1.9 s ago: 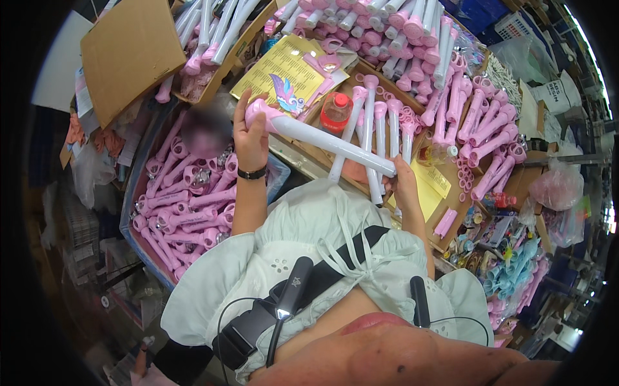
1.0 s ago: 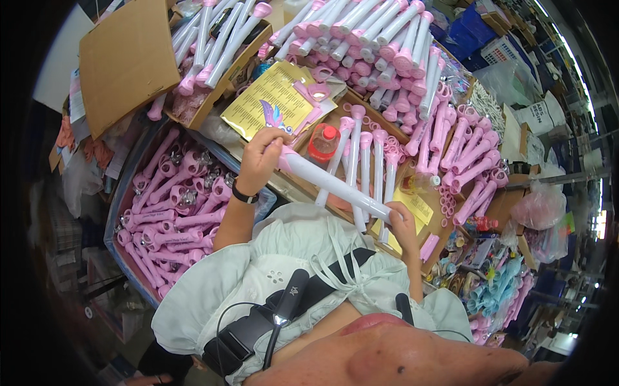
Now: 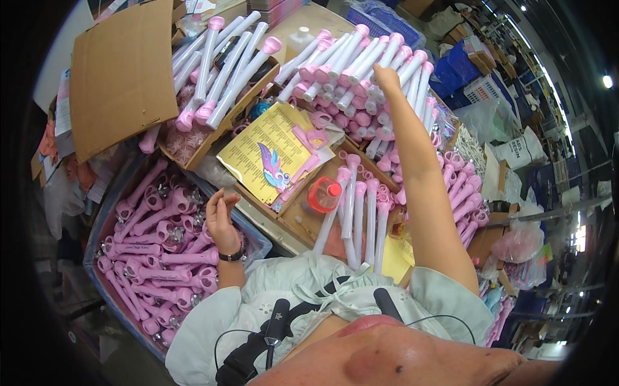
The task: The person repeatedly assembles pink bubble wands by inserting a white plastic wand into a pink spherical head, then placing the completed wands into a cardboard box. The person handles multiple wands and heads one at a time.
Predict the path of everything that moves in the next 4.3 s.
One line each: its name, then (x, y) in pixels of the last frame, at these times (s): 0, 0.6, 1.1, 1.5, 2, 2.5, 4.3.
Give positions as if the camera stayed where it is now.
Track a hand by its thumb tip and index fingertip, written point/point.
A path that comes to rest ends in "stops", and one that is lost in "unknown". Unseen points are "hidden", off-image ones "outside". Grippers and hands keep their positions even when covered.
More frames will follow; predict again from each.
white wand with pink head: (384, 62) (392, 71) hidden hidden hidden hidden hidden
white wand with pink head: (349, 196) (349, 196) (349, 197) (356, 203) (320, 231) (317, 223) (328, 232)
left hand: (219, 201)/(223, 190) (242, 194)/(247, 186) (283, 208)/(290, 200) (300, 218)/(303, 203) (319, 231)/(317, 211) (281, 208)/(288, 197) (261, 196)/(271, 198)
right hand: (375, 66)/(378, 76) (365, 194)/(371, 190) (342, 223)/(355, 213) (360, 266)/(354, 247) (371, 264)/(355, 248) (382, 257)/(386, 233) (402, 237)/(386, 242)

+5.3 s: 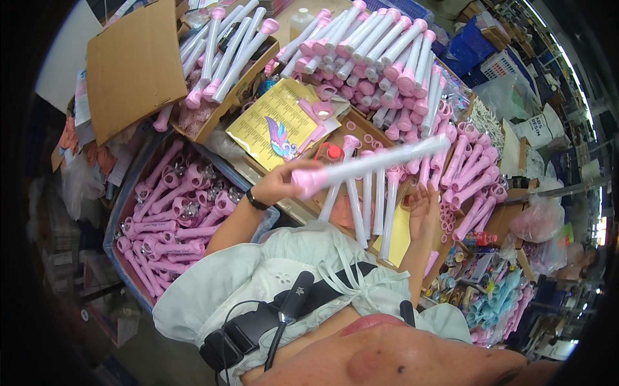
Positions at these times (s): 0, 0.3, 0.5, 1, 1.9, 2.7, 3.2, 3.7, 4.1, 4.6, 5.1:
white wand with pink head: (372, 163) (346, 29) (353, 21) (355, 24) hidden hidden hidden hidden hidden hidden hidden
white wand with pink head: (355, 207) (355, 207) (355, 207) (355, 207) (362, 188) (357, 199) (367, 198) (375, 195) (368, 188) (370, 197) (372, 205)
left hand: (304, 189)/(318, 163) (334, 72)/(333, 50) (347, 44)/(347, 29) (350, 42)/(340, 26) (303, 188)/(307, 184) (341, 202)/(351, 173) (331, 204)/(337, 172) (310, 184)/(320, 152) (329, 174)/(342, 153) (355, 194)/(347, 140) (351, 180)/(352, 170)
right hand: (435, 192)/(426, 184) (409, 214)/(402, 209) (400, 232)/(394, 228) (389, 231)/(383, 229) (356, 221)/(368, 210) (393, 232)/(403, 216) (413, 218)/(433, 204) (418, 229)/(437, 209) (424, 219)/(414, 217) (402, 217)/(392, 240) (419, 220)/(404, 226)

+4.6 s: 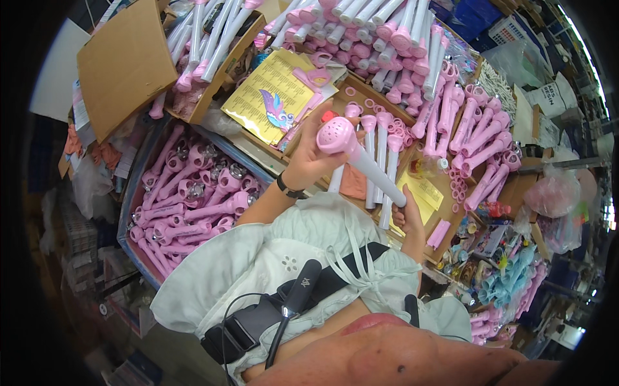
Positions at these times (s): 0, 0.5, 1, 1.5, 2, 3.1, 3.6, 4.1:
white wand with pink head: (364, 162) (366, 170) (365, 164) (358, 154) (365, 58) outside hidden hidden
white wand with pink head: (391, 174) (391, 174) (391, 174) (391, 174) hidden (392, 175) (395, 167) (348, 161)
left hand: (345, 159)/(331, 102) (338, 144)/(339, 133) (297, 115)/(312, 127) (299, 140)/(323, 112) (371, 115)/(369, 88) (351, 11)/outside (296, 148)/(299, 137) (339, 158)/(348, 140)
right hand: (408, 184)/(398, 209) (425, 187)/(410, 194) (435, 200)/(437, 183) (433, 184)/(418, 194) (376, 156)/(375, 146) (392, 188)/(398, 185) (387, 194)/(398, 189) (393, 191)/(402, 176)

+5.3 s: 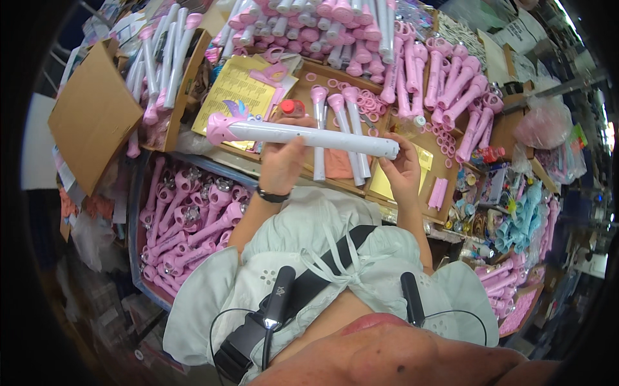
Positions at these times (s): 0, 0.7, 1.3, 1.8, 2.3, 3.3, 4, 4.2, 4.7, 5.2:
white wand with pink head: (303, 136) (296, 135) (329, 164) (320, 150) (318, 158) (326, 25) outside outside hidden hidden
white wand with pink head: (319, 125) (319, 125) (319, 125) (319, 125) (319, 125) (319, 125) (319, 125) (319, 125) (319, 133) (299, 139)
left hand: (295, 138)/(291, 119) (310, 145)/(295, 108) (336, 187)/(301, 113) (252, 120)/(262, 115) (247, 122)/(263, 128) (306, 74)/(296, 55) outside outside (241, 124)/(237, 116) (272, 138)/(238, 98)
right hand: (382, 159)/(394, 134) (382, 154)/(368, 151) (356, 155)/(346, 169) (399, 154)/(386, 167) (384, 176)/(385, 164) (349, 155)/(342, 155) (349, 163)/(345, 166) (341, 161)/(337, 165) (315, 166)/(321, 154) (365, 178)/(361, 151)

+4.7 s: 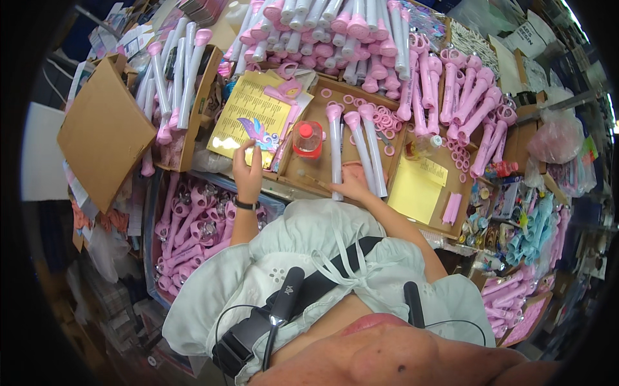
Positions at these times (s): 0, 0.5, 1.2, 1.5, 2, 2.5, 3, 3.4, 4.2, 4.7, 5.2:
white wand with pink head: (336, 152) (325, 166) (360, 160) (364, 162) (353, 167) (323, 171) (331, 155) (380, 199) (333, 156) (348, 151) (340, 9)
left hand: (259, 148)/(254, 138) (292, 168)/(256, 127) (303, 172)/(280, 136) (298, 168)/(285, 134) (271, 138)/(280, 136) (225, 144)/(250, 135) (351, 172)/(349, 154) (375, 214)/(382, 189) (274, 138)/(262, 109) (292, 137)/(294, 106) (304, 47)/(291, 33)
right hand: (332, 184)/(338, 171) (382, 200)/(379, 174) (428, 177)/(447, 150) (424, 180)/(446, 153) (407, 191)/(419, 173) (395, 200)/(388, 199) (378, 179)/(372, 203) (366, 170)/(353, 171) (406, 168)/(387, 179) (414, 174)/(400, 175) (409, 151)/(396, 149)

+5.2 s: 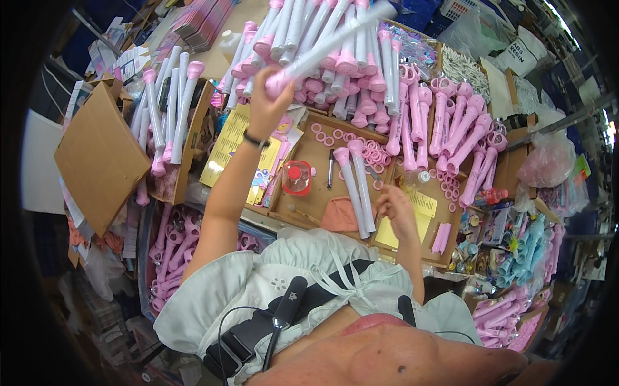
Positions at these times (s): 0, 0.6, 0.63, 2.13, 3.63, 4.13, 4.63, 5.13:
white wand with pink head: (329, 45) (319, 12) (319, 11) hidden hidden hidden hidden hidden
white wand with pink head: (363, 186) (363, 186) (363, 186) (333, 214) (315, 197) (332, 205) (354, 216) (363, 225)
left hand: (292, 89)/(280, 73) (323, 38)/(305, 26) (324, 39)/(304, 25) (310, 215)/(276, 176) (291, 205)/(260, 167) (322, 222)/(298, 177) (297, 203)/(303, 200) (315, 237)/(332, 233)
right hand: (395, 190)/(383, 187) (365, 209)/(362, 207) (364, 208)/(363, 204) (376, 236)/(360, 247) (397, 213)/(378, 221) (370, 216)/(361, 231) (421, 218)/(411, 222) (447, 204)/(438, 203)

